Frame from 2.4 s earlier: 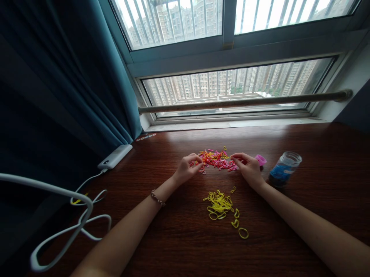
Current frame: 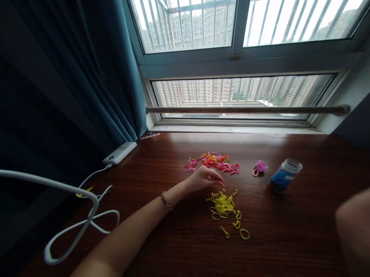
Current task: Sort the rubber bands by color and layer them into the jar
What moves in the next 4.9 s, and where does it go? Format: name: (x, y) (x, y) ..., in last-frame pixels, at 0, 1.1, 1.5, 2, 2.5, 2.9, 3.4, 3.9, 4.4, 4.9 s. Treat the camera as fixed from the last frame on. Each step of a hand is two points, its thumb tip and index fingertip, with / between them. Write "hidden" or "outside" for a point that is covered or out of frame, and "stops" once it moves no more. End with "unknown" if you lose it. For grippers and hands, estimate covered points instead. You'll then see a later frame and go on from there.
yellow rubber band: hidden hidden hidden hidden hidden (230, 157) (233, 156) (234, 154) (229, 156) (219, 188)
left hand: (222, 181)/(224, 181) (207, 167)/(208, 154) (205, 166)/(207, 159) (198, 159)/(198, 157) (198, 159)/(200, 155) (198, 160)/(198, 158) (197, 157)/(198, 156) (196, 156)/(197, 154) (199, 166)/(199, 165) (200, 161)/(200, 162)

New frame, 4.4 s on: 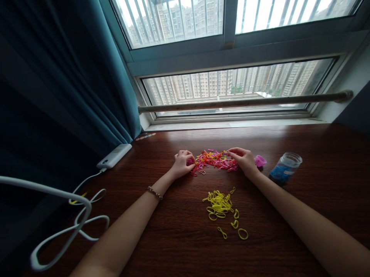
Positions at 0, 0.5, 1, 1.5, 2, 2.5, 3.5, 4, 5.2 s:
yellow rubber band: (225, 152) (216, 187) (216, 187) (216, 187) (216, 187) (216, 187) hidden hidden hidden
yellow rubber band: hidden (230, 152) (217, 182) (217, 182) (217, 182) (217, 182) (217, 182) (217, 182) hidden
yellow rubber band: hidden hidden hidden hidden hidden (201, 162) (206, 188) stops
left hand: (195, 165)/(195, 164) (196, 160)/(195, 161) (203, 162)/(205, 161) (196, 160)/(200, 157) (196, 160)/(198, 159) (201, 163)/(201, 162) (190, 161)/(198, 159) (193, 162)/(198, 162) (196, 167)/(203, 171)
right hand: (228, 153)/(227, 153) (231, 151)/(227, 154) (230, 159)/(223, 159) (230, 158)/(221, 158) (231, 163)/(226, 168) (230, 158)/(224, 155) (228, 167)/(220, 171) (219, 162)/(214, 154) (233, 150)/(224, 151)

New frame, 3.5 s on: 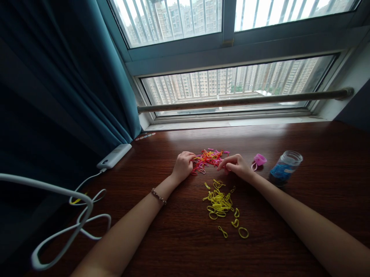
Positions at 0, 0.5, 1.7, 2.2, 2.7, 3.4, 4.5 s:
yellow rubber band: hidden hidden (221, 148) (218, 184) (218, 184) (218, 184) hidden
left hand: (190, 161)/(198, 159) (192, 162)/(198, 161) (195, 166)/(203, 170) (193, 162)/(201, 161) (196, 159)/(196, 159) (195, 162)/(201, 160) (195, 161)/(201, 159)
right hand: (227, 166)/(220, 170) (219, 161)/(214, 153) (233, 149)/(223, 150) (226, 153)/(220, 166) (224, 153)/(220, 162) (220, 159)/(215, 159) (222, 160)/(221, 178)

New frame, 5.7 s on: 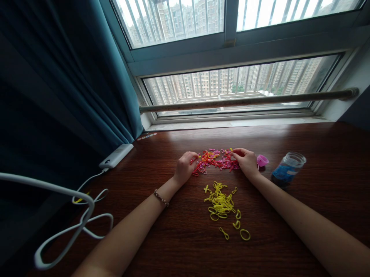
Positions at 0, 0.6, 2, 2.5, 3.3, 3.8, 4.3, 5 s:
small yellow rubber band: (231, 149) (229, 149) (217, 175) stops
yellow rubber band: hidden hidden (227, 151) (229, 149) (218, 171) (214, 180) stops
right hand: (231, 152)/(232, 152) (231, 152)/(231, 151) (228, 157)/(225, 155) (232, 153)/(228, 152) (219, 169)/(220, 177) (217, 165)/(213, 158) (221, 162)/(216, 157) (220, 163)/(216, 158)

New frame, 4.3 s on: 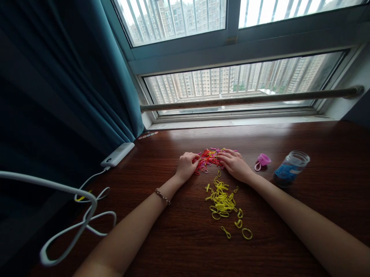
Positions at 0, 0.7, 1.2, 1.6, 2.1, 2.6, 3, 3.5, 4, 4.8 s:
left hand: (199, 160)/(201, 159) (202, 158)/(203, 156) (212, 171)/(215, 170) (213, 168)/(216, 158) (210, 165)/(211, 157) (210, 165)/(211, 158) (203, 160)/(205, 158) (214, 170)/(217, 168) (213, 170)/(217, 167) (200, 159)/(202, 158)
right hand: (222, 161)/(217, 156) (221, 162)/(217, 157) (222, 161)/(219, 157) (226, 156)/(221, 151) (223, 163)/(221, 175) (213, 179)/(221, 183) (215, 172)/(216, 170) (220, 160)/(220, 151) (225, 154)/(221, 150) (224, 157)/(224, 167)

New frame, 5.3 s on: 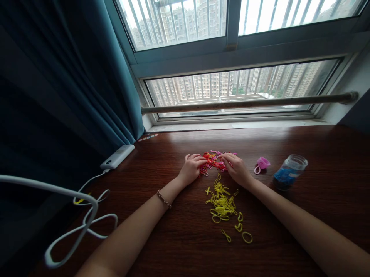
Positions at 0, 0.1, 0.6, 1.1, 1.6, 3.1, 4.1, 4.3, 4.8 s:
left hand: (201, 166)/(209, 162) (200, 166)/(210, 162) (198, 160)/(204, 156) (199, 159)/(200, 159) (198, 158)/(202, 153) (202, 159)/(203, 160) (198, 166)/(208, 166) (199, 166)/(207, 165) (198, 165)/(204, 165)

